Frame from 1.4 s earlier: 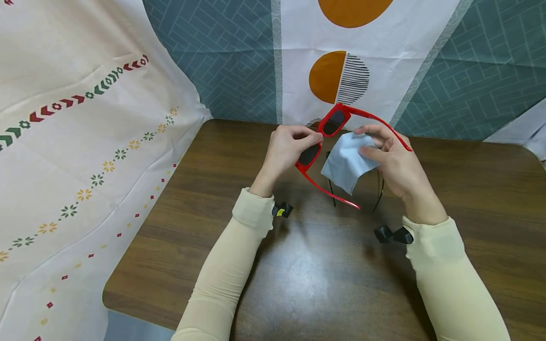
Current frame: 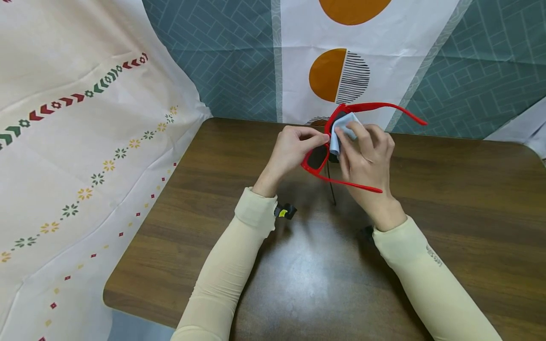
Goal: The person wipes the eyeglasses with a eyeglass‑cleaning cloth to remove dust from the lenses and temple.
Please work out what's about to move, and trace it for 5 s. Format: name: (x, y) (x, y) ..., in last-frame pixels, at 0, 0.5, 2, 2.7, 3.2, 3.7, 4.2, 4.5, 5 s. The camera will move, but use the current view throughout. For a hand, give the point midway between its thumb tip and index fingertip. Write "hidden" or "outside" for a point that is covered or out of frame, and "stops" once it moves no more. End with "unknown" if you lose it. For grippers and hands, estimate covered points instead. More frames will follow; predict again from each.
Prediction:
red sunglasses: (328, 140) (323, 137) (335, 148) (332, 144) (332, 150) (335, 150) (332, 144) (330, 141) (329, 140)
light blue cleaning cloth: (343, 132) (340, 128) (345, 133) (349, 136) (347, 137) (353, 127) (359, 130) (345, 147) (370, 132)
left hand: (325, 137) (320, 134) (333, 148) (328, 142) (330, 146) (332, 148) (329, 140) stops
right hand: (337, 137) (332, 143) (341, 137) (349, 139) (339, 141) (348, 132) (351, 134) (343, 140) (370, 127)

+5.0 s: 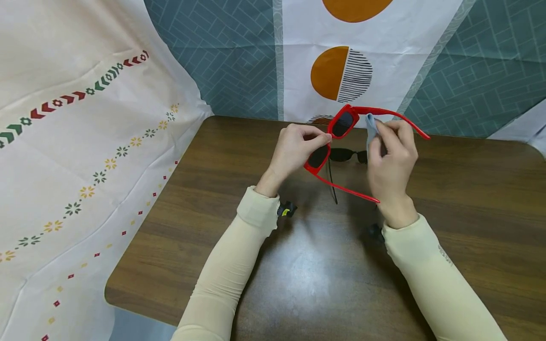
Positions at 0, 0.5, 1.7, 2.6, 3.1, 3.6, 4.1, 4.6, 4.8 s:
light blue cleaning cloth: (372, 131) (355, 154) (345, 138) (370, 138) (345, 133) (354, 127) (356, 148) (326, 149) (322, 147)
right hand: (372, 126) (365, 137) (345, 138) (374, 130) (340, 139) (350, 131) (356, 134) (326, 151) (322, 151)

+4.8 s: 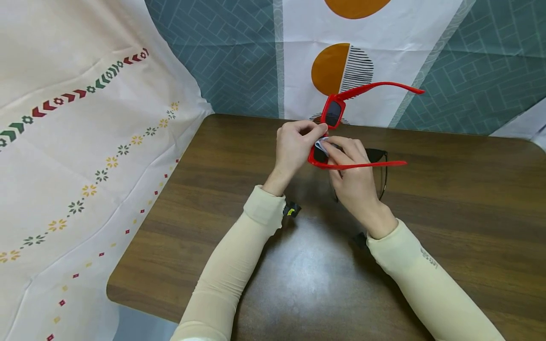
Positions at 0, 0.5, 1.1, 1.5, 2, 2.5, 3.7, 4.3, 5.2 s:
red sunglasses: (328, 132) (325, 127) (324, 127) (328, 128) (325, 124) (319, 120) (322, 125) stops
light blue cleaning cloth: (322, 145) (319, 152) (346, 156) (330, 141) (335, 141) (337, 164) (322, 148) (328, 153) (327, 142)
left hand: (322, 129) (320, 125) (318, 125) (322, 126) (321, 121) (314, 119) (317, 122) stops
right hand: (322, 149) (316, 160) (343, 138) (324, 147) (330, 147) (333, 148) (321, 157) (328, 156) (323, 153)

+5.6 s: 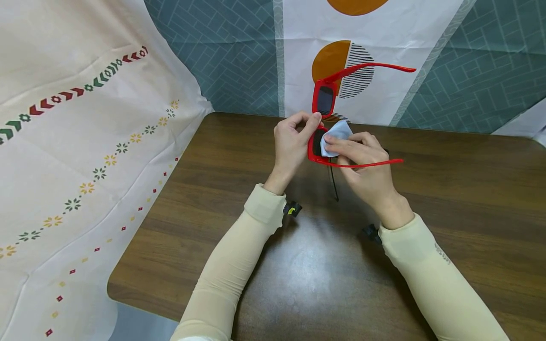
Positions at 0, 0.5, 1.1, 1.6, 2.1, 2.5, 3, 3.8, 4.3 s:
red sunglasses: (322, 121) (318, 119) (315, 115) (313, 117) (313, 121) (306, 125) (298, 132) (298, 144) (300, 150)
light blue cleaning cloth: (335, 137) (331, 151) (351, 167) (379, 153) (386, 153) (367, 174) (357, 190) (324, 220) (329, 232)
left hand: (318, 119) (313, 116) (310, 114) (309, 115) (309, 120) (303, 124) (296, 135) (296, 146) (297, 150)
right hand: (331, 148) (330, 153) (348, 147) (379, 135) (382, 138) (360, 162) (349, 180) (322, 229) (325, 257)

